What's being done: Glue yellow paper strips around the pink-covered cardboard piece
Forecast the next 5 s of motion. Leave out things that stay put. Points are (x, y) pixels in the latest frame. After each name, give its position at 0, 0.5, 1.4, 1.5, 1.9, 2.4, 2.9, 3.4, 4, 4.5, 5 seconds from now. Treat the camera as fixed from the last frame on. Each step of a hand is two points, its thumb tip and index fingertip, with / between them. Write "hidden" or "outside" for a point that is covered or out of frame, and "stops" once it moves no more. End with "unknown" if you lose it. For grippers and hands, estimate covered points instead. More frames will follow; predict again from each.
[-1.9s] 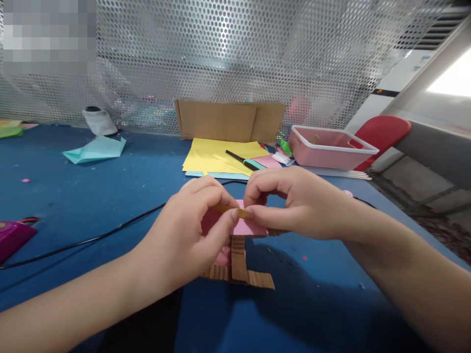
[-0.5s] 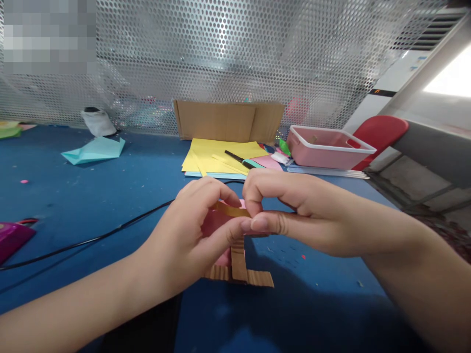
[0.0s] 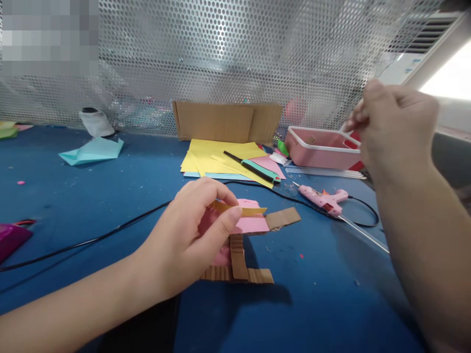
long yellow paper strip: (224, 207) (223, 208) (226, 211) (226, 211) (231, 213) (229, 212) (228, 211) (228, 212) (222, 210) (215, 211) (218, 215)
left hand: (238, 208)/(237, 212) (227, 211)/(233, 211) (227, 213)/(237, 214) (227, 214)/(237, 215) (231, 218)/(237, 218) (229, 214)/(235, 218) (229, 215)/(234, 221) (231, 216)/(234, 222) (232, 213)/(232, 220) (229, 215)/(227, 220) (233, 218)/(231, 227)

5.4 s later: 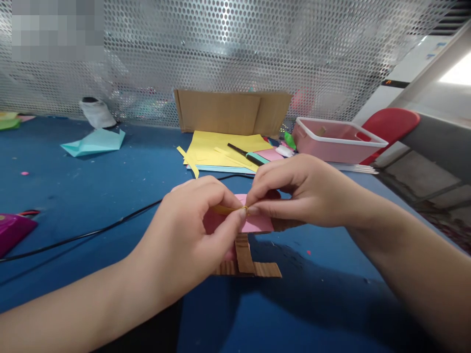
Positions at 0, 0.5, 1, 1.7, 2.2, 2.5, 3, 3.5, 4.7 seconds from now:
pink-covered curved cardboard piece: (245, 227) (245, 227) (245, 227) (245, 227) (245, 227) (221, 230) (224, 188) (238, 208) (237, 187)
long yellow paper strip: (222, 209) (224, 209) (224, 210) (221, 210) (193, 199) (192, 201) (245, 168) (287, 199) (286, 209)
right hand: (254, 209)/(248, 213) (259, 207)/(253, 215) (255, 207)/(256, 215) (256, 207)/(245, 216) (249, 208)/(252, 216) (252, 212)/(253, 221) (270, 207)/(269, 214) (276, 241)/(285, 250) (256, 249)/(262, 247)

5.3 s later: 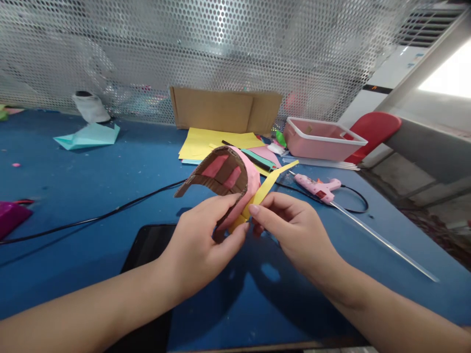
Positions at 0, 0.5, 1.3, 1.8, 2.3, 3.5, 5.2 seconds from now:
pink-covered curved cardboard piece: (227, 176) (229, 175) (229, 173) (233, 173) (239, 171) (231, 174) (211, 162)
long yellow paper strip: (266, 185) (270, 192) (268, 194) (270, 195) (275, 195) (275, 187) (247, 184)
pink hot glue gun: (318, 188) (318, 188) (318, 188) (318, 188) (318, 188) (318, 188) (313, 207)
left hand: (245, 222)/(251, 207) (243, 225)/(248, 202) (240, 223)/(246, 200) (240, 225)/(251, 205) (244, 223)/(258, 208) (238, 220)/(251, 203) (217, 208)/(227, 176)
right hand: (247, 207)/(252, 221) (249, 223)/(251, 232) (243, 216)/(240, 225) (249, 225)/(244, 225) (246, 220)/(244, 223) (277, 183)/(282, 208) (280, 211)/(272, 204)

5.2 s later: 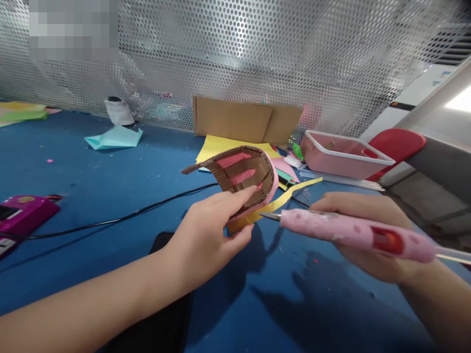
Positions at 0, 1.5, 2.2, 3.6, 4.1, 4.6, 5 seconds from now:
pink-covered curved cardboard piece: (244, 175) (259, 190) (257, 189) (256, 183) (257, 180) (245, 176) (228, 164)
long yellow paper strip: (280, 201) (295, 211) (295, 211) (298, 200) (288, 183) (296, 170) (272, 162)
pink hot glue gun: (353, 233) (332, 260) (339, 258) (392, 253) (370, 252) (363, 207) (334, 242)
left hand: (245, 223)/(258, 190) (255, 236)/(266, 229) (254, 237)/(264, 230) (268, 221)/(256, 205) (266, 197)/(252, 188) (255, 190)/(242, 181) (239, 174)/(226, 168)
right hand: (317, 235)/(306, 225) (326, 255)/(329, 250) (331, 253)/(337, 249) (354, 239)/(346, 233) (330, 239)/(327, 233) (343, 204)/(331, 194) (337, 247)/(317, 230)

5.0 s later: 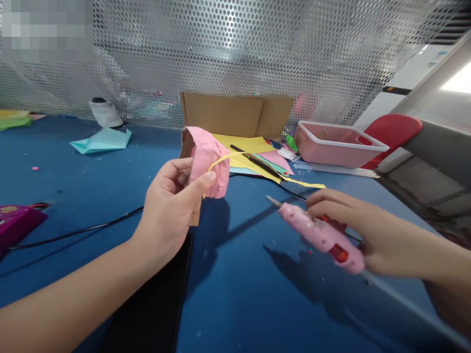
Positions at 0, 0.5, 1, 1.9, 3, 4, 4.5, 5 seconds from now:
pink-covered curved cardboard piece: (205, 162) (225, 168) (234, 179) (237, 178) (234, 181) (232, 181) (237, 184) (233, 188)
long yellow paper strip: (251, 157) (277, 182) (306, 164) (280, 198) (277, 203) (275, 203) (281, 202) (274, 199)
pink hot glue gun: (321, 234) (287, 221) (288, 225) stops
left hand: (217, 171)/(204, 166) (246, 203)/(227, 193) (248, 228)/(240, 210) (244, 230)/(248, 215) (249, 235)/(243, 211) (241, 233)/(249, 212) (246, 236)/(250, 211) (247, 235)/(248, 210)
right hand: (325, 239)/(305, 223) (287, 207)/(274, 207) (277, 180)/(282, 200) (257, 211)/(262, 225) (257, 216)/(263, 232) (259, 214)/(258, 231) (263, 214)/(265, 226) (259, 215)/(260, 230)

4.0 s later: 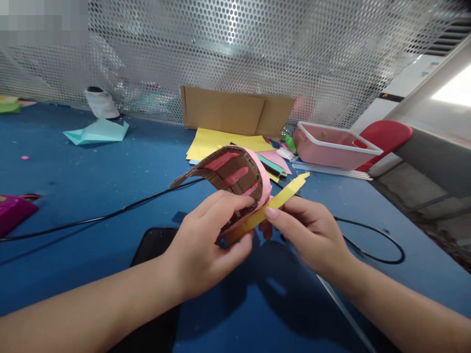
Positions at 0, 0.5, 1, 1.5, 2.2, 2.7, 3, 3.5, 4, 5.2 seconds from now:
pink-covered curved cardboard piece: (237, 176) (241, 180) (238, 184) (240, 184) (239, 182) (237, 182) (239, 185) (238, 188) stops
long yellow paper strip: (280, 199) (285, 199) (278, 196) (280, 198) (278, 199) (277, 198) (280, 199) (282, 199) (286, 202) (293, 201)
left hand: (245, 228)/(253, 208) (249, 232)/(254, 207) (250, 231)/(251, 205) (250, 229)/(253, 209) (249, 228)/(254, 203) (248, 228)/(255, 205) (248, 231)/(255, 210) (253, 230)/(246, 229) (255, 234)/(250, 226) (261, 232)/(253, 230)
right hand: (264, 210)/(262, 227) (268, 210)/(268, 222) (263, 210)/(263, 226) (262, 215)/(266, 232) (265, 211)/(266, 230) (263, 209)/(267, 230) (264, 212)/(268, 232) (260, 220)/(268, 240) (266, 217)/(271, 241) (265, 219)/(267, 245)

